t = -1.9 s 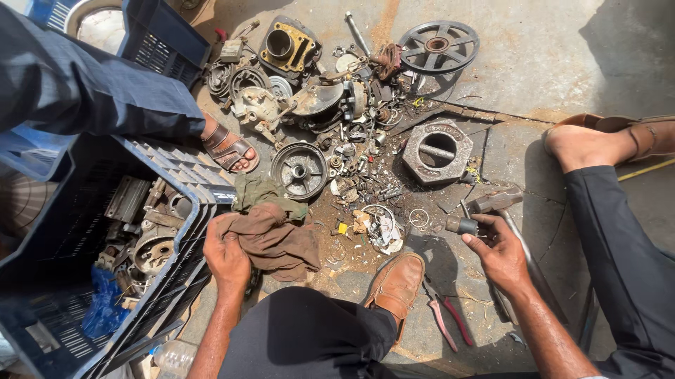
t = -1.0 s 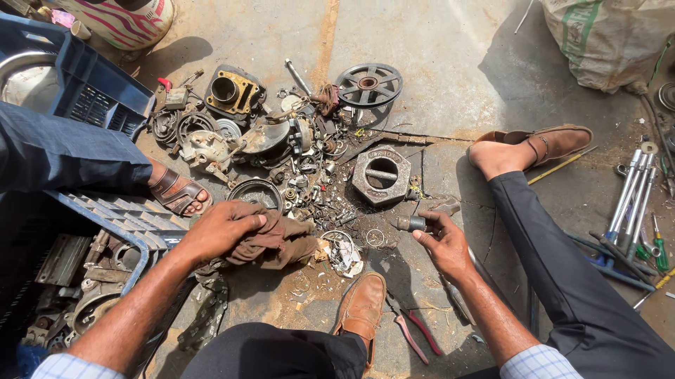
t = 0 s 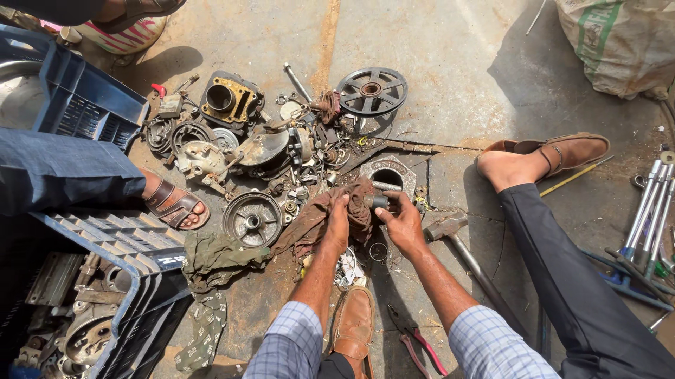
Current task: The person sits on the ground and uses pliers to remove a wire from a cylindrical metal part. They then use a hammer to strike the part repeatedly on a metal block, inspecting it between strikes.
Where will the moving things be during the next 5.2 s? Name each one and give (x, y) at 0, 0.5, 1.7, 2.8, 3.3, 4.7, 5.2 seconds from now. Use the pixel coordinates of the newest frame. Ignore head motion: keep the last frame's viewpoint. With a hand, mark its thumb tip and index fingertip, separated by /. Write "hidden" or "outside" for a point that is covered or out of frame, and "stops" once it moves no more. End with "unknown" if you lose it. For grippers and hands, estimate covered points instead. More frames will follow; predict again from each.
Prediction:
brown cloth rag: (329, 216) (344, 229) (333, 227) (346, 235) stops
small cylindrical metal part: (380, 201) (377, 211) (367, 187) (363, 196) stops
metal-handled hammer: (464, 253) (464, 253) (464, 253) (462, 250) (449, 256) (398, 199) (390, 201)
left hand: (344, 188)/(348, 180) (344, 205)/(345, 205) (371, 207)/(351, 183) (363, 210)/(346, 192) (364, 210)/(349, 197) stops
right hand: (376, 208)/(383, 191) (375, 217)/(381, 201) (365, 193)/(362, 174) (464, 277)/(480, 270) (431, 270)/(434, 272) (402, 216)/(413, 225) (393, 214)/(402, 207)

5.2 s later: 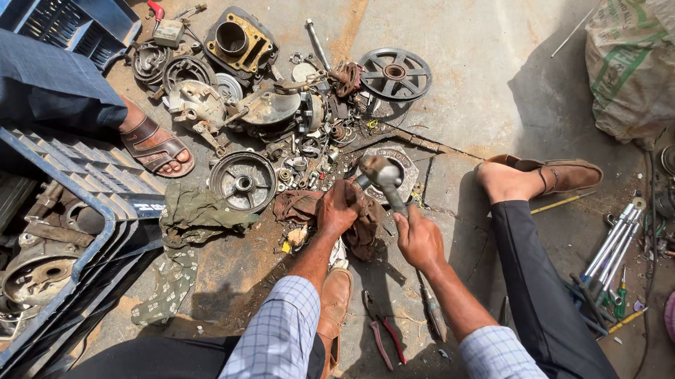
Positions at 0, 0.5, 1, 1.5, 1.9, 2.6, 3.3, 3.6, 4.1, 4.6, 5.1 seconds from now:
metal-handled hammer: (392, 195) (562, 153) (494, 159) (419, 205) (623, 217) (561, 218) (595, 210) (412, 204) (412, 209) (584, 181) (469, 178)
right hand: (403, 210)/(408, 204) (492, 222)/(466, 202) (484, 209)/(464, 222) (425, 224)/(425, 241) (583, 256)/(534, 218) (486, 236)/(458, 205) (505, 242)/(477, 214) (411, 219)/(406, 240) (420, 231)/(419, 223) (513, 243)/(485, 222) (469, 218)/(450, 232)

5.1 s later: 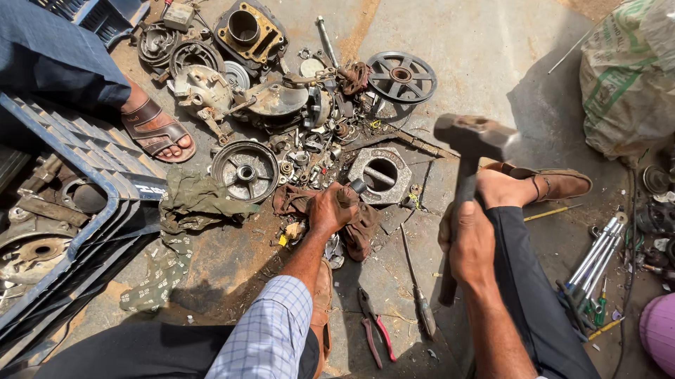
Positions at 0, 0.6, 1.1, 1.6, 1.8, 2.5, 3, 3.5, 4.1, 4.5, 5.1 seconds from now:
metal-handled hammer: (468, 171) (413, 200) (382, 201) (432, 198) (393, 196) (437, 197) (440, 177) (398, 196) (525, 159) (411, 196) (397, 200)
right hand: (466, 208)/(446, 222) (415, 217)/(410, 237) (388, 215)/(400, 229) (418, 218)/(414, 214) (394, 218)/(397, 235) (429, 230)/(410, 230) (441, 214)/(424, 228) (403, 207)/(403, 231) (481, 209)/(449, 205) (419, 211)/(412, 231) (404, 210)/(399, 230)

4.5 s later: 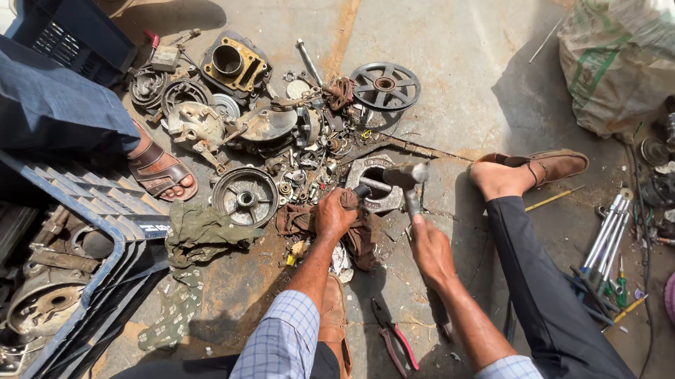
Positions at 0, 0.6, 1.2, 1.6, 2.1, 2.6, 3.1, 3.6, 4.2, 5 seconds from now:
small cylindrical metal part: (360, 192) (360, 192) (347, 197) (356, 192) (359, 193) stops
metal-handled hammer: (411, 202) (398, 207) (371, 210) (474, 176) (438, 183) (396, 213) (408, 301) (413, 303) stops
right hand: (420, 215)/(417, 237) (406, 217)/(404, 237) (376, 217)/(384, 232) (450, 225)/(428, 221) (444, 201)/(433, 223) (398, 220)/(399, 242) (398, 281)/(400, 263) (519, 228)/(404, 195) (588, 136)/(496, 115) (601, 151)/(512, 126)

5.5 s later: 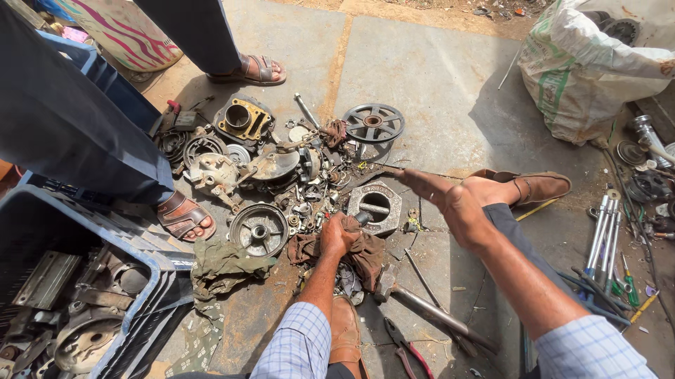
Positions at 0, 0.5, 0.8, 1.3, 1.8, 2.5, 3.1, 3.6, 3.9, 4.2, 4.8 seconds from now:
metal-handled hammer: (417, 301) (417, 301) (417, 301) (417, 301) (417, 301) (417, 301) (417, 301) (413, 295) (408, 292) (400, 255) (386, 215)
right hand: (456, 187)/(397, 175) (428, 114)/(393, 123) (424, 241)/(349, 237) (554, 162)/(492, 162) (559, 158)/(498, 165) (519, 190)/(440, 180) (457, 233)/(427, 214) (419, 311)/(429, 298) (413, 308)/(425, 312) (406, 269)/(408, 286) (392, 223)/(397, 240)

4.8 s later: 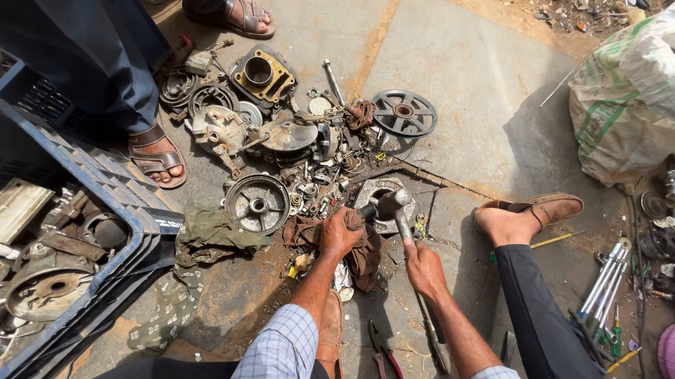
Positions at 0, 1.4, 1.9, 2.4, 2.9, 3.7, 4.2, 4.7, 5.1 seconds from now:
metal-handled hammer: (404, 226) (429, 225) (389, 236) (545, 243) (556, 202) (402, 241) (393, 231) (391, 229) (607, 226)
right hand: (406, 235)/(406, 253) (432, 238)/(423, 257) (391, 246)/(398, 256) (476, 261)/(463, 239) (519, 256)/(490, 247) (402, 255)/(408, 272) (393, 242)/(394, 260) (401, 236)/(409, 244) (551, 258)/(514, 233)

